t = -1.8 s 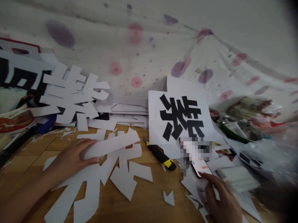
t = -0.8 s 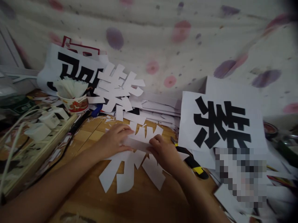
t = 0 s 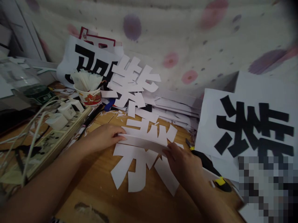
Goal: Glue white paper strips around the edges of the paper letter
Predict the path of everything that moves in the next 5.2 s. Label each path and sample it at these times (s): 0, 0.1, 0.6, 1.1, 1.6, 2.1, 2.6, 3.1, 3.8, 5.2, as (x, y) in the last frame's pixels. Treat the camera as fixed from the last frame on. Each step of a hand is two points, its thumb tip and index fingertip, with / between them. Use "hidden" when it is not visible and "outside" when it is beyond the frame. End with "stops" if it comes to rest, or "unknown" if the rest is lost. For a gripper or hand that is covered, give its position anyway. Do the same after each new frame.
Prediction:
long white paper strip: (164, 150) (163, 150) (161, 155) (162, 158) (162, 155) (163, 160) (162, 162) (159, 167) (158, 168) (201, 142)
left hand: (126, 137)/(125, 139) (125, 138)/(122, 141) (122, 145)/(117, 146) (127, 147)/(126, 150) (128, 145)/(124, 149) (126, 151)/(121, 153) (125, 152)/(121, 155) (126, 150)/(120, 154) (125, 150)/(121, 155) (139, 155)/(142, 137)
right hand: (167, 150)/(169, 151) (167, 149)/(168, 150) (164, 154)/(167, 157) (166, 158)/(166, 162) (166, 157)/(167, 160) (165, 160)/(167, 163) (163, 161)/(164, 161) (163, 165)/(162, 171) (166, 175)/(158, 178) (203, 144)/(202, 148)

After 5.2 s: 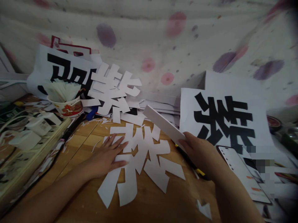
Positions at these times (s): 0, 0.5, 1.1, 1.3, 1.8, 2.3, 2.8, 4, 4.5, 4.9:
long white paper strip: (181, 139) (181, 138) (173, 144) (169, 150) (168, 159) (169, 164) (172, 158) (158, 145) (147, 147) (145, 153)
white cut-out paper character: (137, 158) (138, 158) (139, 163) (138, 166) (138, 165) (140, 170) (141, 169) (131, 153) (129, 149) (129, 149)
left hand: (125, 162)/(128, 143) (117, 144)/(119, 136) (122, 151)/(118, 144) (120, 149)/(114, 147) (123, 151)/(121, 138) (122, 148)/(119, 134) (123, 148)/(123, 135) (113, 118)/(114, 113) (125, 149)/(135, 146) (125, 158)/(134, 150)
right hand: (182, 140)/(183, 144) (182, 140)/(184, 144) (176, 143)/(172, 139) (167, 144)/(164, 140) (165, 148)/(163, 146) (163, 150)/(160, 148) (167, 145)/(165, 142) (162, 145)/(157, 142) (155, 149)/(147, 146) (152, 154)/(150, 154)

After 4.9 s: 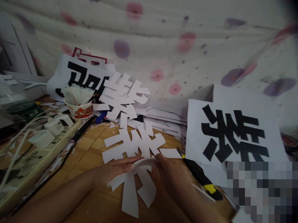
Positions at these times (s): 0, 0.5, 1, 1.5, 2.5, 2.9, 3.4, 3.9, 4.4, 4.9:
long white paper strip: (153, 162) (154, 170) (151, 163) (148, 161) (147, 157) (145, 157) (145, 157) (146, 154) (171, 144) (176, 152)
left hand: (133, 165)/(142, 157) (138, 171)/(147, 163) (136, 164)/(144, 155) (136, 162)/(142, 154) (133, 158)/(139, 152) (134, 157)/(139, 151) (132, 157)/(139, 151) (131, 155)/(139, 149) (134, 156)/(138, 148) (139, 169)/(144, 155)
right hand: (159, 164)/(156, 164) (154, 189)/(156, 175) (153, 161)/(156, 165) (151, 161)/(150, 161) (147, 155)/(151, 157) (147, 154)/(150, 157) (147, 154)/(150, 157) (147, 151)/(150, 155) (170, 141)/(172, 148) (175, 148)/(180, 159)

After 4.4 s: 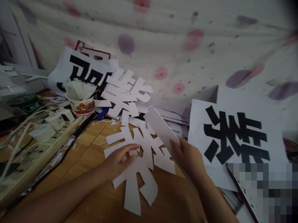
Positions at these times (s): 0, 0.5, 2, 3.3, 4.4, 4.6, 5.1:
long white paper strip: (172, 144) (177, 151) (152, 152) (165, 208) (162, 193) (162, 191) (166, 188)
left hand: (136, 154)/(139, 146) (140, 167)/(145, 153) (136, 160)/(145, 153) (160, 138)/(159, 144) (155, 143)/(155, 148) (155, 141)/(155, 148) (155, 140)/(154, 147)
right hand: (172, 140)/(173, 148) (176, 147)/(181, 158) (151, 152)/(154, 155) outside/(165, 214) outside/(163, 194) (179, 222)/(164, 193) outside/(172, 184)

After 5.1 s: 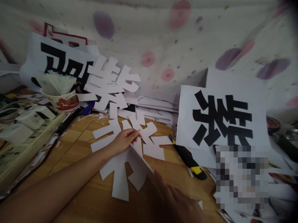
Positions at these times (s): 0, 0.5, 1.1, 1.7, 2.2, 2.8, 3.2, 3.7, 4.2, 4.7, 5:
long white paper strip: (152, 175) (156, 186) (167, 195) (156, 183) (148, 186) (146, 189) stops
right hand: (172, 203)/(157, 171) (177, 199)/(155, 171) (174, 189)/(156, 179) (159, 196)/(155, 182) (143, 200)/(150, 186) (133, 215)/(148, 190) (132, 197)/(148, 188) (135, 190)/(148, 187) (136, 187)/(146, 187) (144, 188)/(147, 187) (146, 191)/(147, 188)

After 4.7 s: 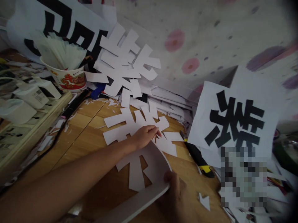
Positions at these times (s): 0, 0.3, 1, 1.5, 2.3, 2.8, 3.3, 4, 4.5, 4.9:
long white paper strip: (162, 183) (161, 182) (160, 183) (160, 182) (185, 187) (182, 168) (164, 180) (184, 141) (180, 165) (179, 179)
black and yellow utility knife: (199, 159) (199, 159) (199, 159) (199, 159) (199, 159) (199, 159) (199, 159) (198, 153) (235, 171) (205, 177)
left hand: (158, 128)/(161, 137) (158, 127)/(161, 137) (160, 127)/(161, 136) (160, 127)/(160, 135) (169, 137)/(164, 126) (157, 139)/(153, 129) (171, 204)/(176, 168) (187, 158)/(178, 127) (192, 176)/(182, 151) (177, 190)/(186, 175)
right hand: (159, 181)/(163, 181) (159, 183)/(162, 182) (166, 184)/(163, 184) (165, 179)/(162, 181) (189, 174)/(183, 168) outside/(185, 170) (192, 188)/(176, 159) (199, 157)/(195, 146) (238, 169)/(235, 161) (212, 187)/(206, 166)

